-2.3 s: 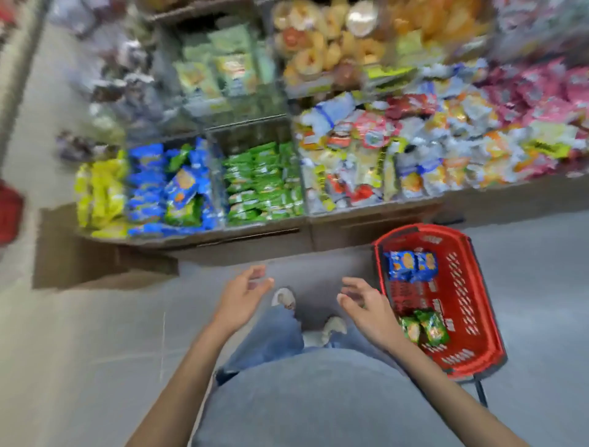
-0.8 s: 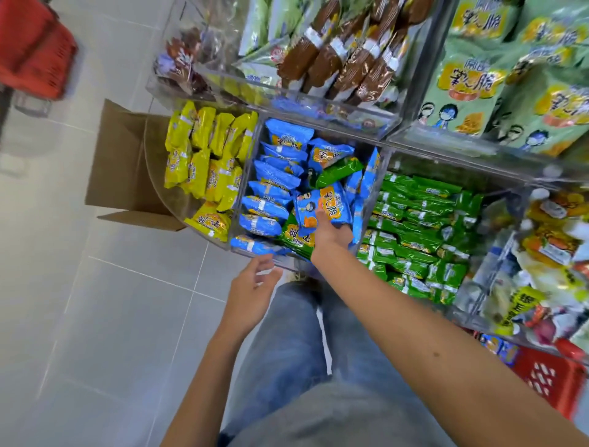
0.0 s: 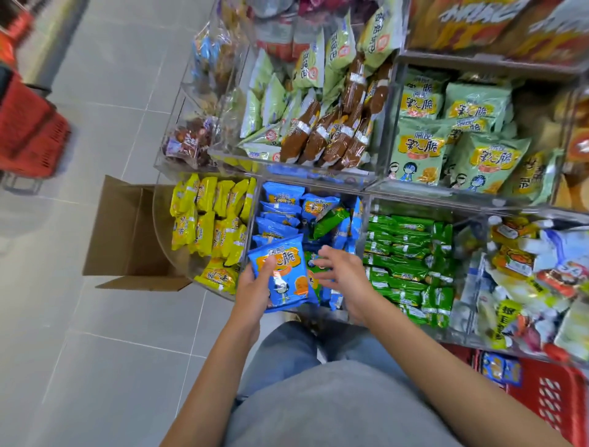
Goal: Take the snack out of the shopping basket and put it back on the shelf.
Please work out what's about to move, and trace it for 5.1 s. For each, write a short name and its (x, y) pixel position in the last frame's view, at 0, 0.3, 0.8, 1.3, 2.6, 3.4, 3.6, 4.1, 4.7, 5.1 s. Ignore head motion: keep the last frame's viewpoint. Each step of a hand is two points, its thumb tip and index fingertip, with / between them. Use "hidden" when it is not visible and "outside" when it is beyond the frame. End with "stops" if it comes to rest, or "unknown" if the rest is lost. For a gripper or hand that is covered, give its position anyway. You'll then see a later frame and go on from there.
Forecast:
blue snack packet: (282, 273) (254, 274) (250, 264) (263, 261) (211, 283) (229, 275) (226, 277) (225, 275) hidden hidden
green snack packet: (329, 221) (332, 219) (328, 229) (293, 254) (250, 293) (266, 278) (254, 283) (259, 280) hidden hidden
green snack packet: (314, 272) (314, 272) (314, 272) (314, 272) (304, 269) (311, 252) (293, 264) (292, 259) (259, 292) (250, 316)
green snack packet: hidden hidden hidden hidden hidden (308, 301) (308, 301) (308, 301) (306, 280) (307, 270)
left hand: (274, 254)/(278, 254) (247, 260)/(249, 259) (246, 252)/(247, 251) (270, 239)/(262, 234) (239, 282)/(234, 276) (258, 265)/(245, 260) (253, 263)/(242, 260) (247, 257)/(238, 263) (256, 286)/(253, 276) (248, 310)/(245, 303)
right hand: (320, 246)/(314, 252) (309, 218)/(324, 232) (319, 235)/(320, 240) (304, 271)/(294, 239) (298, 268)/(325, 268) (308, 258)/(334, 253) (291, 270)/(321, 221) (293, 254)/(326, 261) (310, 269)/(303, 277) (300, 272)/(330, 276)

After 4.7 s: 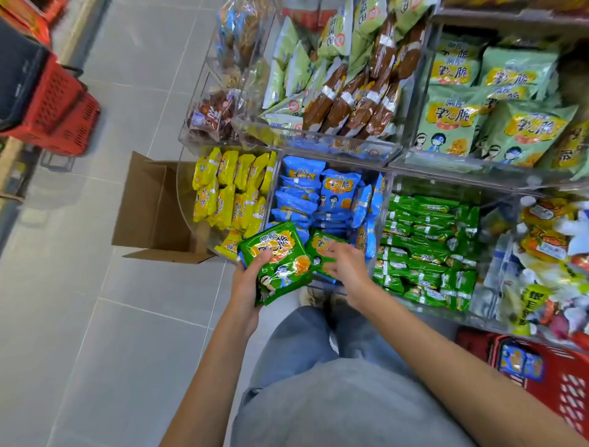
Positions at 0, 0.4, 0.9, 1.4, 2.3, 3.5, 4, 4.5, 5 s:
green snack packet: (277, 261) (267, 286) (272, 274) (283, 267) outside (542, 409) (519, 397) (538, 423) outside
green snack packet: (324, 253) (325, 247) (348, 263) (370, 298) outside (495, 435) (487, 431) outside outside
left hand: (274, 253)/(272, 245) (265, 277)/(262, 273) (270, 267)/(264, 259) (282, 263)/(280, 241) outside (572, 428)/(544, 400) (541, 409)/(524, 393) (566, 445)/(541, 414) (573, 442)/(536, 398)
right hand: (328, 242)/(321, 250) (317, 248)/(347, 254) (340, 260)/(361, 255) (361, 291)/(372, 288) outside (496, 436)/(489, 444) (484, 442)/outside (546, 435)/(536, 429) outside

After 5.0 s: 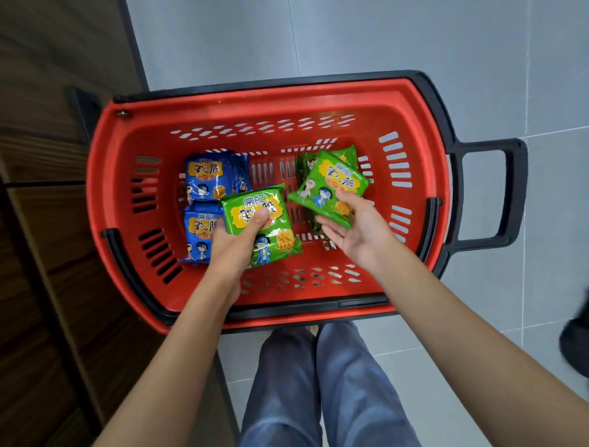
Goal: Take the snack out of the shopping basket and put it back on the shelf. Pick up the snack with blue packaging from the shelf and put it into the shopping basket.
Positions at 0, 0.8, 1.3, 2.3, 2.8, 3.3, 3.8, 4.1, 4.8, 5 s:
blue snack packet: hidden hidden (271, 224) (259, 242) (228, 254) (198, 237) (196, 237) (203, 241) stops
green snack packet: (262, 226) (266, 220) (320, 225) (347, 214) (344, 218) (344, 218) (344, 218) (344, 218) (344, 218) hidden
green snack packet: (330, 187) (336, 170) stops
left hand: (275, 205)/(243, 207) (273, 202)/(241, 207) (267, 206)/(243, 206) (241, 227)/(229, 227) (206, 243)/(194, 233) (172, 278)/(142, 252) (168, 283)/(144, 256) (147, 316)/(135, 282) unknown
right hand: (330, 192)/(328, 191) (340, 189)/(340, 197) (316, 216)/(340, 206) (354, 212)/(364, 201) (237, 254)/(242, 247) (203, 234)/(222, 235) (207, 236)/(231, 224) (222, 293)/(246, 252) unknown

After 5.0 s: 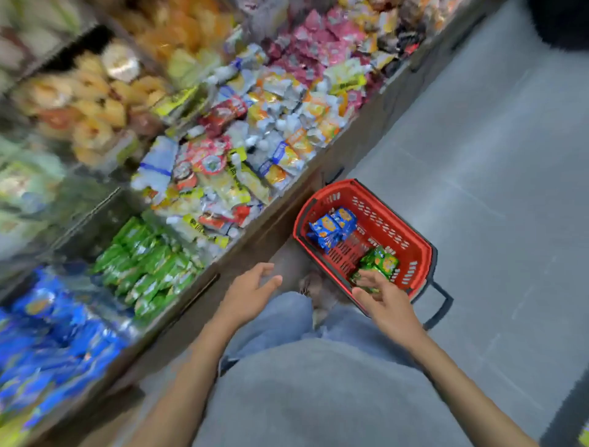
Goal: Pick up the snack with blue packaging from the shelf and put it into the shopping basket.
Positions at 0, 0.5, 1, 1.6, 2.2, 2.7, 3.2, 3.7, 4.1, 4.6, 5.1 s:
blue snack packet: hidden hidden (96, 315) (96, 315) (92, 314) (6, 355) (5, 377) outside outside outside outside
blue snack packet: hidden hidden (60, 295) (60, 295) (60, 295) (60, 295) (60, 295) (56, 294) (44, 302) outside outside
left hand: (277, 278)/(274, 266) (183, 429)/(179, 420) outside/(76, 441) (16, 384)/(17, 378) outside/(7, 384) outside outside outside outside outside outside
right hand: (350, 290)/(354, 272) (224, 348)/(221, 334) (116, 369)/(116, 361) (48, 333)/(53, 312) (85, 325)/(70, 312) outside (2, 342)/(24, 320) (54, 309)/(76, 292) (42, 313)/(63, 303) (11, 319)/(8, 326) outside

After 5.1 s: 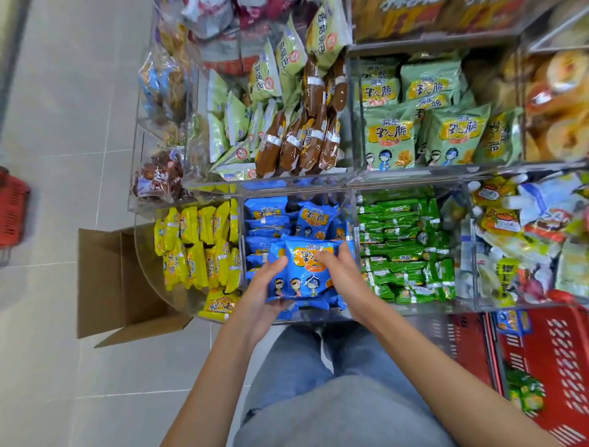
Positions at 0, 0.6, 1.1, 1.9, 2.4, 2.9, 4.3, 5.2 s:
blue snack packet: (312, 267) (267, 266) (264, 266) (260, 267) (281, 275) hidden hidden hidden
blue snack packet: (315, 220) (307, 216) (305, 228) (319, 255) (325, 265) (300, 270) (273, 283) (275, 293)
blue snack packet: (337, 215) (337, 215) (337, 215) (337, 215) (337, 215) (337, 215) (326, 223) (378, 320)
left hand: (290, 260)/(297, 258) (269, 269)/(264, 265) (266, 267)/(250, 269) (261, 266)/(242, 260) (286, 273)/(285, 266) (311, 277)/(291, 264) (278, 280)/(269, 271) (280, 299)/(280, 279)
right hand: (314, 250)/(317, 248) (307, 223)/(319, 202) (305, 223)/(313, 219) (317, 237)/(313, 230) (321, 230)/(332, 233) (332, 234)/(307, 245) (336, 252)/(332, 211) (386, 295)/(385, 303)

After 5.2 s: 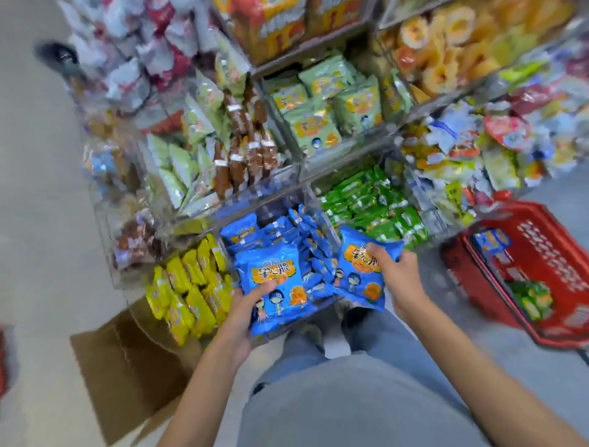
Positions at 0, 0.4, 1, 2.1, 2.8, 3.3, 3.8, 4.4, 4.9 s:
blue snack packet: hidden hidden hidden hidden hidden hidden (486, 232) (491, 234) (501, 237)
blue snack packet: (274, 286) (375, 314) outside (550, 229) (522, 229) (534, 229) (517, 229) (520, 228) (533, 225)
blue snack packet: (365, 267) (465, 388) outside (557, 244) (513, 233) (538, 226) (538, 226) hidden hidden
left hand: (279, 285)/(275, 275) (380, 316)/(367, 296) outside/(551, 347) (542, 233)/(523, 234) (515, 233)/(497, 233) (534, 224)/(503, 231) (497, 230)/(481, 227) (501, 231)/(487, 230) (502, 228)/(490, 229)
right hand: (365, 247)/(366, 254) (477, 365)/(471, 365) outside (550, 248)/(545, 246) (515, 236)/(513, 242) (520, 236)/(513, 239) (502, 236)/(511, 242) (518, 233)/(513, 242) (508, 238)/(514, 235)

